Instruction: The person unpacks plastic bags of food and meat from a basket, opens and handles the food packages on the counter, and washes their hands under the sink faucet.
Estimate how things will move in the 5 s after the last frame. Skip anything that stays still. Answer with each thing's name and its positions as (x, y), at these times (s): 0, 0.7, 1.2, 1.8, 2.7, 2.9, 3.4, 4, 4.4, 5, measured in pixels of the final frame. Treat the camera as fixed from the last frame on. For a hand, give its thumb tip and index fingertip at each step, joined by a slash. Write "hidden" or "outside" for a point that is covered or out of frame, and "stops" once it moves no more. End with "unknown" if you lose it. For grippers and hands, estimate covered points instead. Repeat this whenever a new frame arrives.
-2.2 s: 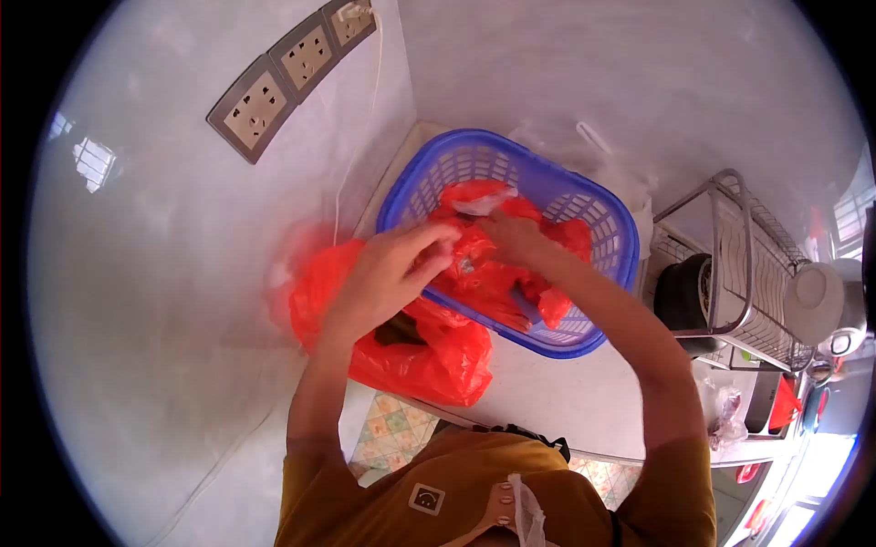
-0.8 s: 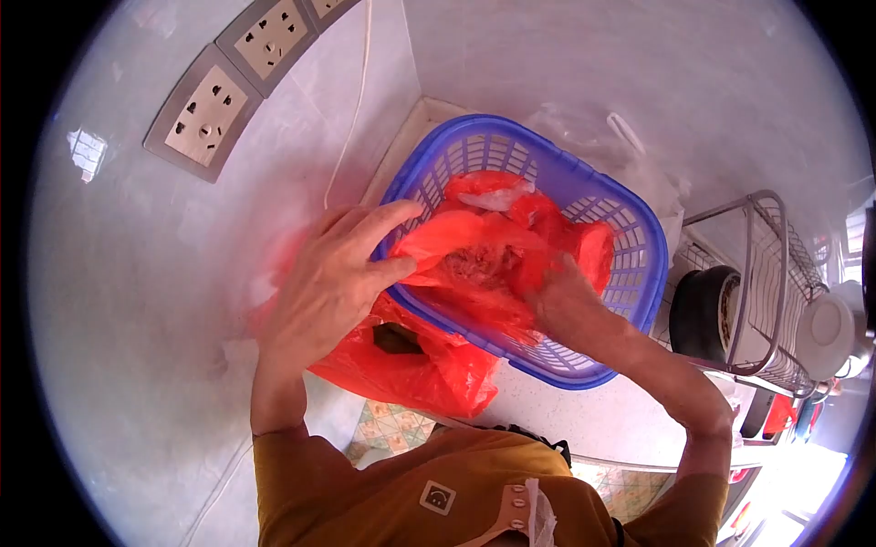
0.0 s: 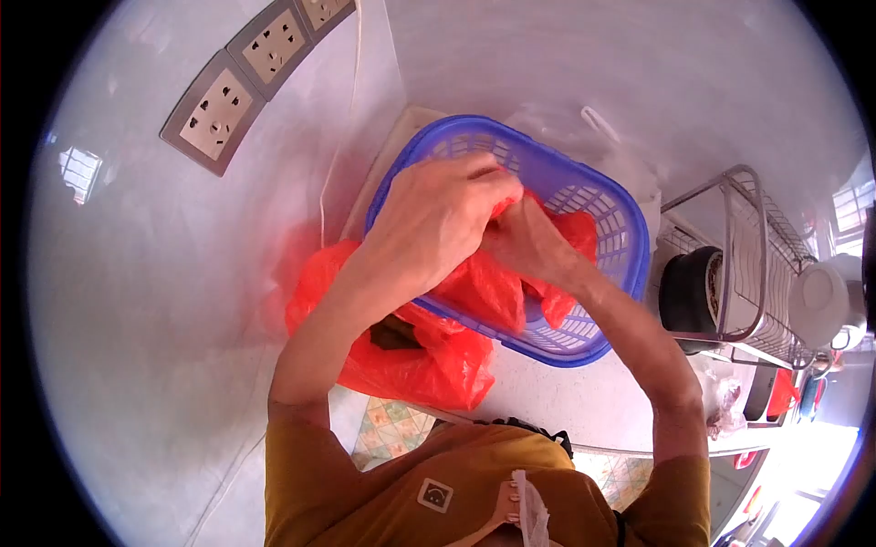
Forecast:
red plastic bag of food: (482, 284) (742, 343) (795, 477) (783, 489) (723, 431) (741, 399) stops
translucent white bag of meat: (481, 192) (481, 192) (481, 192) (481, 192) (492, 194) (488, 217) (495, 220) (498, 206) (492, 202) (491, 202)
left hand: (472, 198)/(505, 183) (455, 196)/(478, 162) (457, 258)/(491, 226) (560, 330)/(588, 294) (473, 222)/(496, 206) (459, 242)/(459, 236) (467, 252)/(474, 244) (447, 173)/(480, 165) (427, 173)/(458, 171) (411, 189)/(443, 152)
right hand: (469, 231)/(471, 182) (827, 358)/(830, 339) (760, 493)/(765, 485) (767, 484)/(767, 479) (733, 456)/(745, 447) (737, 448)/(749, 431) (535, 233)/(523, 222) (551, 289)/(537, 275) (544, 221)/(530, 193) (555, 261)/(552, 248)

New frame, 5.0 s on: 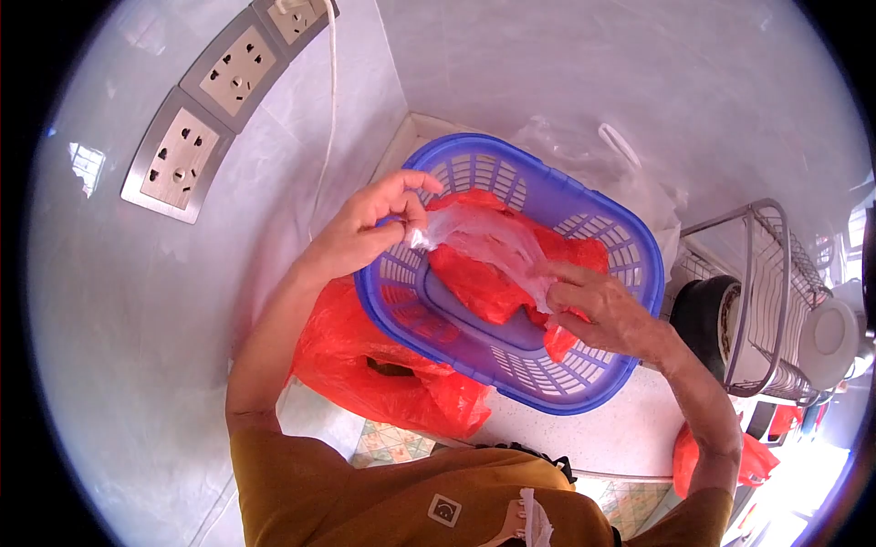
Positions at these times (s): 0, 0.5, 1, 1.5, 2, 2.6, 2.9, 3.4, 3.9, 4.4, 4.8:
translucent white bag of meat: (490, 246) (497, 245) (504, 262) (533, 245) (726, 425) (677, 444) (653, 432) (670, 418) stops
red plastic bag with inner packets: (479, 273) (479, 273) (479, 273) (479, 273) (484, 256) (490, 265) (484, 264) (483, 257) (474, 262) (498, 286) (494, 284)
small clear bag of pink meat: hidden hidden hidden hidden hidden hidden hidden hidden hidden (509, 256) (495, 274)
left hand: (399, 231)/(436, 187) (402, 231)/(413, 186) (427, 259)/(436, 145) (515, 251)/(530, 97) (486, 280)/(517, 268) (459, 300)/(465, 300) (486, 271)/(493, 257) (476, 272)/(497, 250) (477, 268)/(486, 257) (474, 253)/(492, 239) (457, 258)/(462, 245)
right hand: (559, 310)/(556, 298) (588, 301)/(593, 291) (569, 336)/(569, 276) (558, 221)/(546, 205) (811, 451)/(834, 425) (701, 475)/(698, 469) (669, 468)/(668, 461) (681, 480)/(723, 449) (558, 339)/(547, 284) (551, 361)/(532, 342) (544, 366)/(522, 353)

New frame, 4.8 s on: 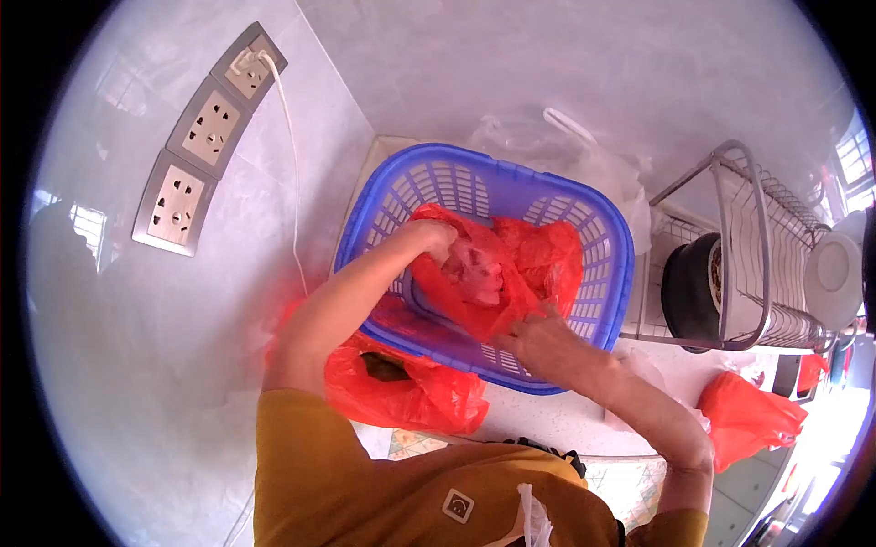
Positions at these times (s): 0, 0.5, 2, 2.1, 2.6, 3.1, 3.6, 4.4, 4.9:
red plastic bag with inner packets: (472, 280) (456, 284) (464, 276) (464, 276) (469, 280) (469, 278) (460, 267) (456, 269) (437, 275)
small clear bag of pink meat: (474, 271) (459, 274) (468, 266) (466, 267) (462, 260) (451, 247) (432, 218) (443, 254) (445, 243)
thin red plastic bag: (547, 263) (547, 263) (547, 263) (547, 263) (547, 263) (547, 263) (547, 263) (547, 263) (547, 286)
left hand: (434, 262)/(439, 249) (404, 270)/(422, 252) (446, 263)/(459, 225) (443, 267)/(459, 227) (446, 235)/(455, 234) (432, 221)/(444, 218) (413, 189)/(431, 188) (430, 255)/(446, 247) (540, 257)/(533, 250)
right hand: (524, 349)/(501, 339) (514, 356)/(488, 338) (525, 362)/(498, 329) (525, 363)/(497, 331) (530, 363)/(499, 328) (517, 366)/(491, 331) (488, 390)/(462, 350) (410, 365)/(398, 335) (506, 446)/(482, 413)

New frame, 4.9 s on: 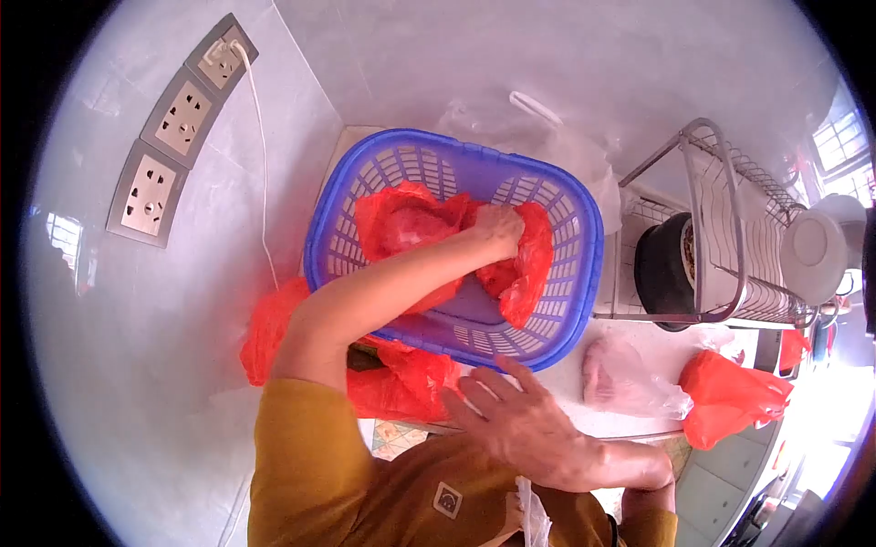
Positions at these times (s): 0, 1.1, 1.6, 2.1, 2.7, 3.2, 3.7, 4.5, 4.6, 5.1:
small clear bag of pink meat: (413, 228) (416, 240) (421, 219) (404, 211) stops
thin red plastic bag: (517, 267) (507, 239) (507, 239) (513, 244) (489, 246) (485, 251) (501, 254) (500, 257) (503, 237) (615, 308)
clear bag of chopped red meat: hidden hidden hidden hidden (498, 260) (498, 260) (495, 266) (494, 261) (511, 227) hidden
left hand: (509, 239)/(502, 232) (388, 228)/(392, 224) (378, 204)/(380, 204) (499, 304)/(512, 287) (436, 270)/(436, 260) (424, 280)/(422, 273) (428, 273)/(427, 261) (489, 186)/(483, 172) (506, 138)/(507, 147) unknown
right hand: (483, 426)/(456, 392) (426, 256)/(441, 246) (467, 213)/(469, 211) (544, 214)/(543, 211) (545, 265)/(545, 267) (556, 287)/(559, 283) (524, 217)/(508, 208) (573, 293)/(569, 290) (579, 253)/(571, 245) unknown

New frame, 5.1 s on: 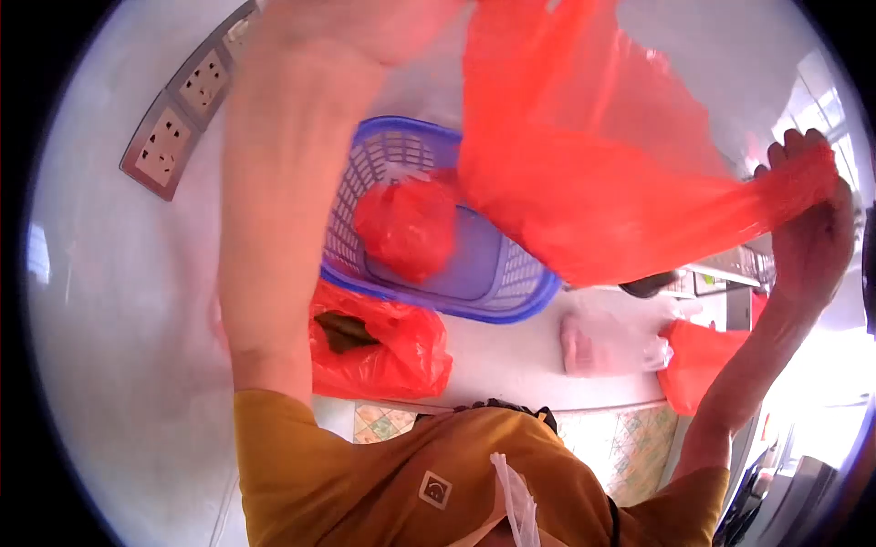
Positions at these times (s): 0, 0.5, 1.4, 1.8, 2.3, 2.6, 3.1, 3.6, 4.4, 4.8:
thin red plastic bag: (589, 178) (646, 369) (666, 421) (570, 407) (557, 391) (553, 389) (550, 384) (584, 375) (727, 434) (740, 382)
clear bag of chopped red meat: hidden hidden (685, 444) (583, 410) (548, 383) (538, 387) (547, 395) (627, 448) (774, 447) (784, 412)
right hand: (832, 180)/(797, 123) (788, 306)/(773, 279) (702, 459)/(707, 453) (614, 441)/(626, 444) (554, 380)/(560, 365) (554, 392)/(560, 377) (577, 382)/(573, 362) (659, 436)/(650, 422) (796, 443)/(795, 437) (807, 411)/(806, 405)

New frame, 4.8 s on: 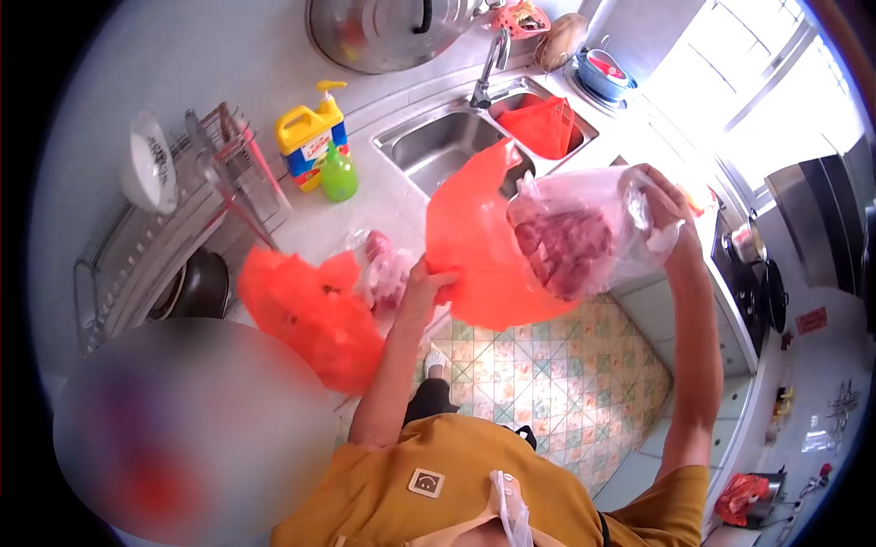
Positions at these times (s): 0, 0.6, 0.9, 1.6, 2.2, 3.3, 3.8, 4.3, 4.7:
thin red plastic bag: (486, 253) (426, 205) stops
clear bag of chopped red meat: (582, 235) (621, 163) (652, 181) (696, 182) (715, 181) (718, 190) (712, 187) (704, 181) (695, 174)
left hand: (458, 275)/(455, 255) (427, 225)/(387, 194) (575, 170)/(572, 167) (655, 153)/(674, 164) (666, 156)/(675, 165) (680, 158)/(686, 163) (675, 170)/(671, 163) (662, 165)/(664, 163) (651, 164)/(656, 161)
right hand: (641, 177)/(627, 169) (647, 135)/(634, 128) (682, 153)/(674, 147) (715, 178)/(709, 174) (725, 181)/(721, 178) (726, 189)/(721, 187) (720, 187)/(716, 184) (710, 176)/(705, 174) (705, 168)/(701, 167)

